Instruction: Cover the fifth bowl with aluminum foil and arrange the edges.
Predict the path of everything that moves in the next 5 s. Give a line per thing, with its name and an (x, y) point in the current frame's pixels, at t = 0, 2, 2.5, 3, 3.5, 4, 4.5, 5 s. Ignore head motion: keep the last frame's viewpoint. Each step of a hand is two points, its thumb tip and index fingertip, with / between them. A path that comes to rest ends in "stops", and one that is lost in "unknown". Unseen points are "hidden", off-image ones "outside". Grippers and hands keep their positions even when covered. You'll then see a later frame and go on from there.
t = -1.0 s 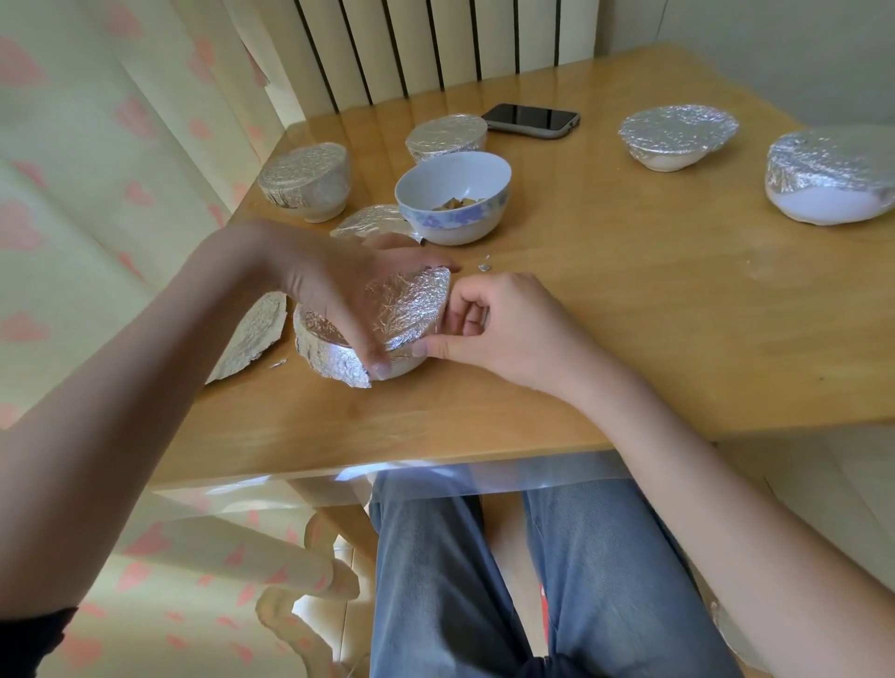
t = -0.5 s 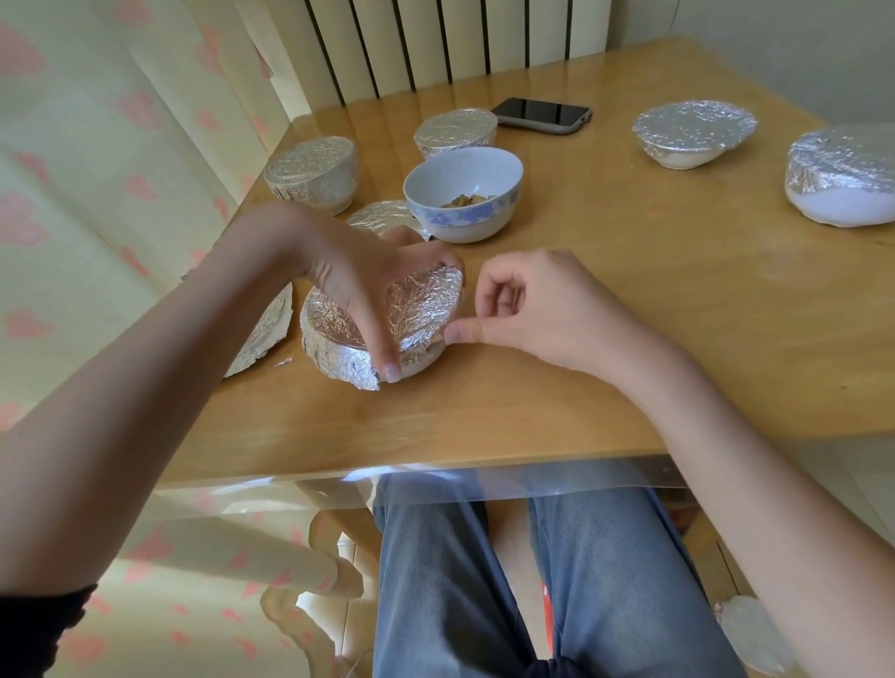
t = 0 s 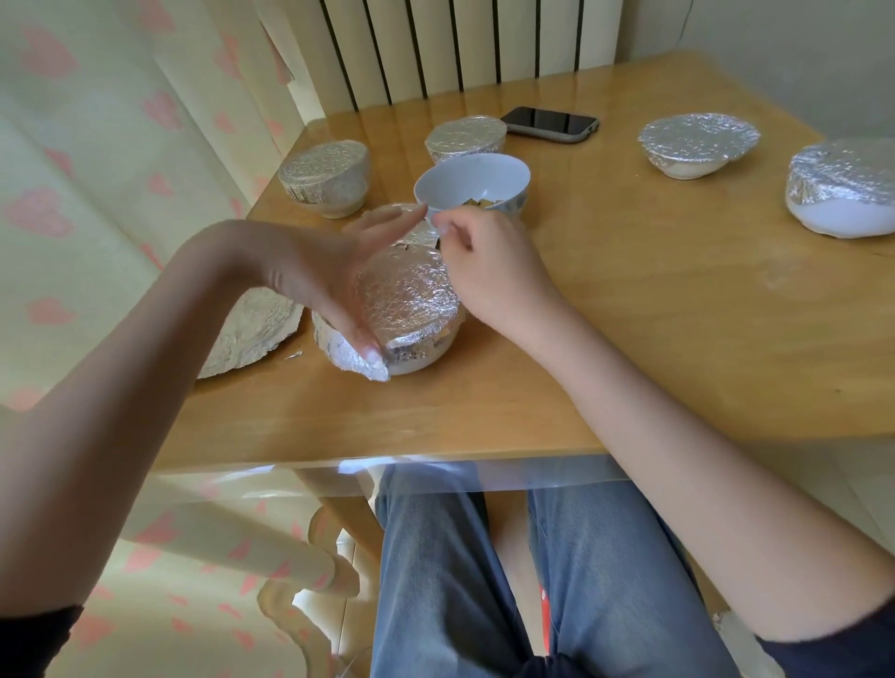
right hand: (448, 224)/(434, 258) (435, 358)/(455, 342) (422, 351)/(461, 334) (494, 249)/(479, 216) (406, 236)/(389, 254) (448, 218)/(440, 237) (431, 218)/(418, 248) (515, 258)/(501, 283)

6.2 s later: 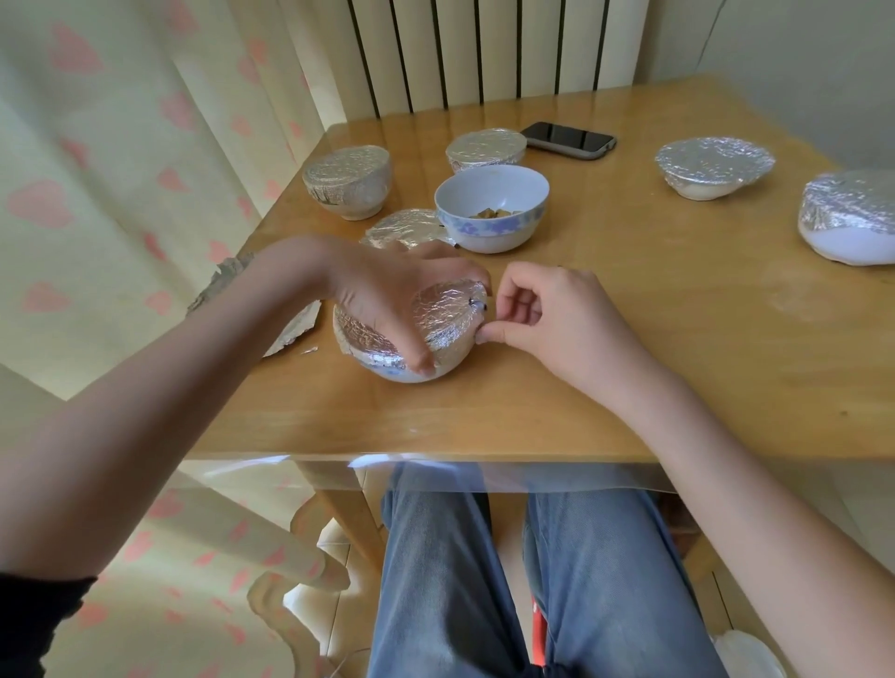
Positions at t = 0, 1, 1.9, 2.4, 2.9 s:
left hand: (433, 382)/(495, 290) (430, 400)/(506, 311) (435, 397)/(497, 316) unknown
right hand: (471, 338)/(505, 320) (448, 357)/(477, 337) (462, 335)/(506, 311) (422, 371)/(481, 361) (438, 362)/(513, 348)

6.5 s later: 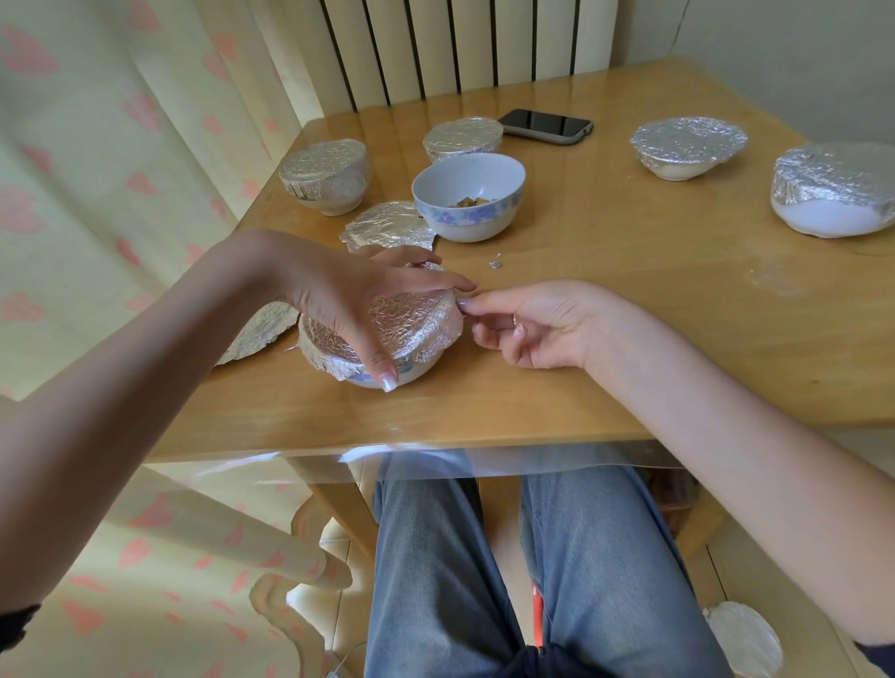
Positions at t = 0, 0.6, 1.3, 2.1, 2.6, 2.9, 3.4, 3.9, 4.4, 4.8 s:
foil-covered bowl: (382, 331) (379, 331) (378, 331) (376, 330) (369, 331) (370, 333) (368, 332) (359, 332) (373, 329) (387, 333)
left hand: (395, 376)/(460, 274) (394, 372)/(438, 264) (396, 368)/(447, 267) (404, 366)/(457, 270) (404, 362)/(455, 265) (406, 360)/(450, 266) (409, 355)/(450, 266) (435, 354)/(449, 273) (378, 407)/(446, 272) (342, 433)/(438, 245)
right hand: (455, 314)/(464, 308) (452, 305)/(472, 304) (453, 368)/(461, 288) (449, 360)/(456, 296) (428, 344)/(450, 313) (429, 342)/(457, 320) (435, 328)/(451, 311) (452, 329)/(451, 307) (468, 341)/(458, 333) (463, 369)/(461, 355)

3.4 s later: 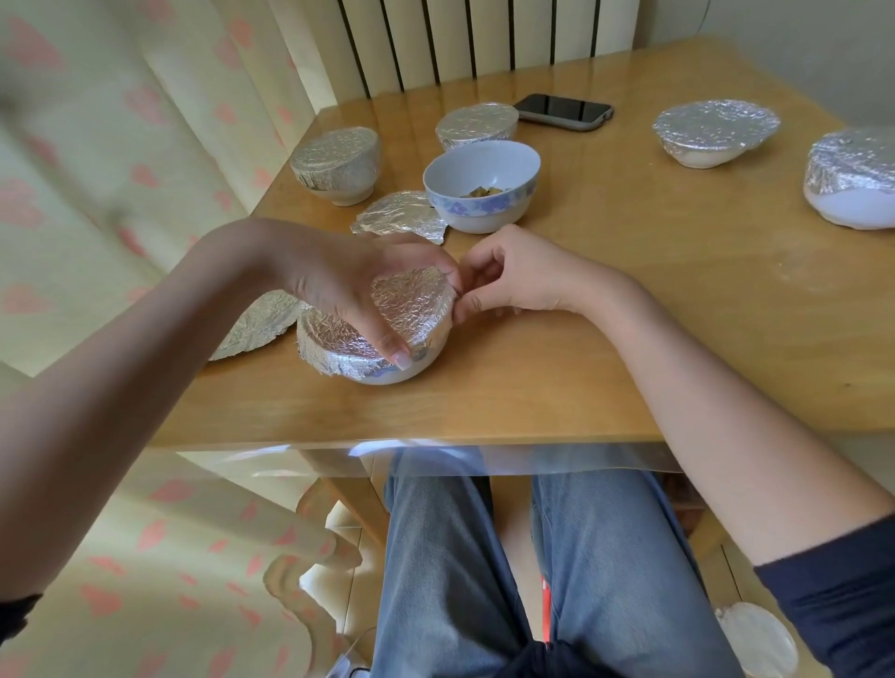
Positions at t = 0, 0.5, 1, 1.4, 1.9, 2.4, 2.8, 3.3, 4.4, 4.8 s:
foil-covered bowl: (378, 326) (367, 326) (382, 323) (395, 328) (401, 325) (400, 328) (399, 329) (397, 330) (390, 330) (390, 322)
left hand: (418, 350)/(460, 259) (441, 352)/(459, 267) (385, 404)/(455, 266) (347, 430)/(447, 238) (425, 395)/(483, 249) (421, 407)/(489, 292) (418, 405)/(486, 299) (417, 404)/(490, 294) (407, 403)/(472, 252) (287, 197)/(365, 228)
right hand: (444, 323)/(461, 306) (461, 324)/(461, 302) (477, 337)/(467, 329) (472, 366)/(469, 352) (445, 371)/(477, 333) (437, 351)/(478, 324) (451, 341)/(478, 322) (455, 331)/(468, 277) (456, 357)/(479, 347) (424, 214)/(416, 232)

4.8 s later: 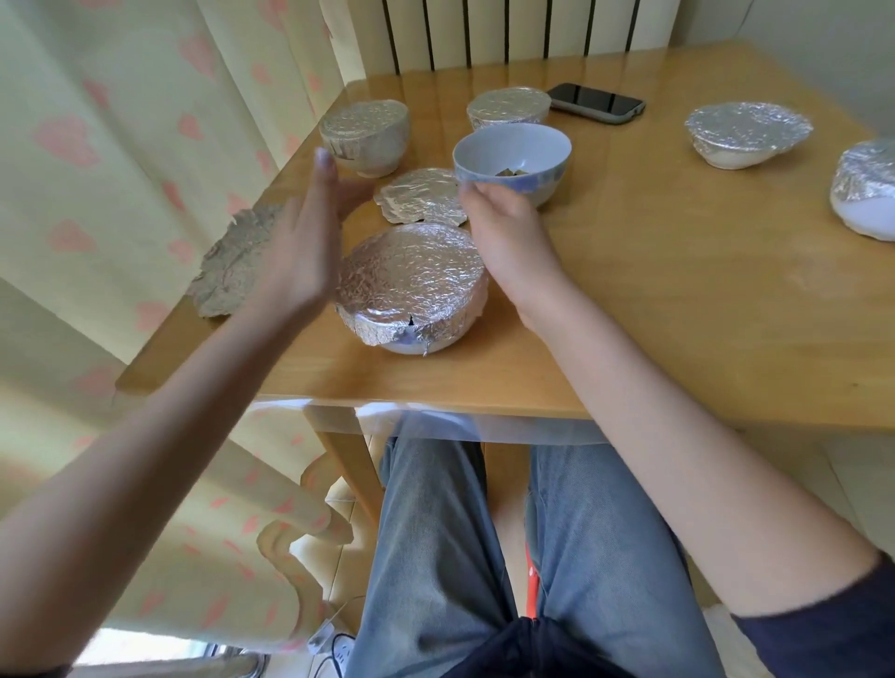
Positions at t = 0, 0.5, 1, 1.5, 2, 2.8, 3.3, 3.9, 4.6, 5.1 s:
foil-covered bowl: (413, 289) (420, 286) (420, 287) (422, 288) (417, 283) (429, 275) (411, 286) stops
left hand: (328, 152)/(399, 192) (331, 188)/(392, 210) (320, 205)/(388, 219) (323, 203)/(391, 222) (323, 194)/(385, 215) (401, 343)/(500, 209) (447, 356)/(485, 202) (430, 367)/(496, 259) (462, 325)/(525, 265) (461, 331)/(517, 275)
right hand: (458, 184)/(446, 203) (432, 172)/(421, 225) (512, 235)/(463, 243) (511, 273)/(494, 253) (477, 230)/(447, 245) (538, 275)/(531, 264) (460, 319)/(497, 286) (456, 308)/(488, 267) (461, 304)/(483, 273) (464, 301)/(479, 259)

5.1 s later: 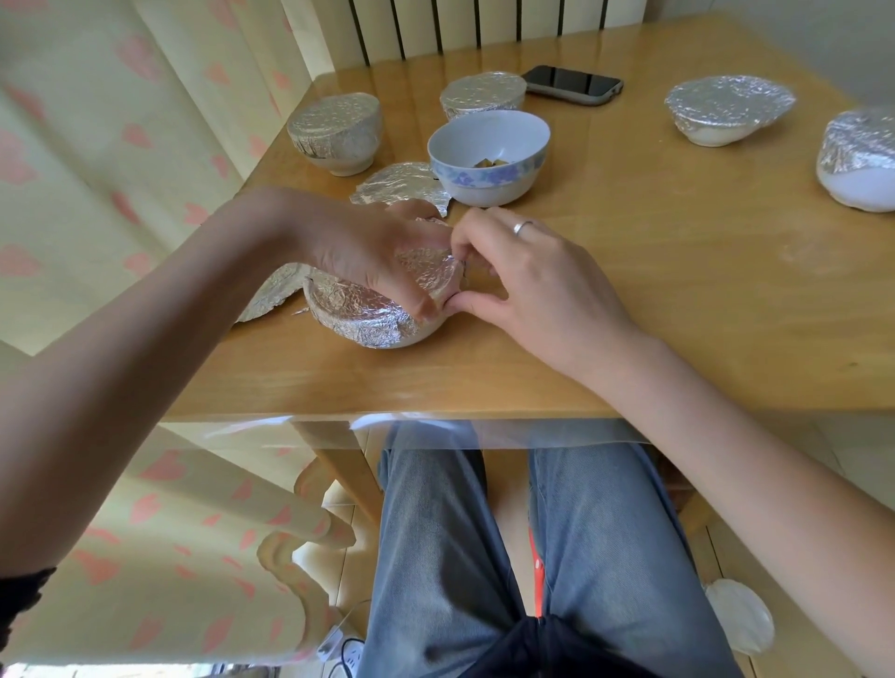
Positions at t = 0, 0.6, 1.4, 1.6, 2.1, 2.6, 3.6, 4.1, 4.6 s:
foil-covered bowl: (383, 289) (379, 294) (377, 294) (377, 295) (376, 295) (378, 294) (385, 289) (381, 285) (413, 272)
left hand: (443, 338)/(500, 274) (450, 317)/(490, 243) (453, 321)/(487, 276) (455, 319)/(490, 269) (453, 316)/(493, 258) (452, 318)/(492, 249) (373, 371)/(470, 233) (270, 200)/(276, 204) (306, 249)/(375, 232)
right hand: (447, 302)/(459, 258) (446, 319)/(454, 273) (452, 284)/(446, 263) (450, 288)/(432, 266) (447, 290)/(440, 272) (452, 279)/(430, 245) (391, 336)/(476, 316) (483, 247)/(474, 261) (516, 218)/(462, 249)

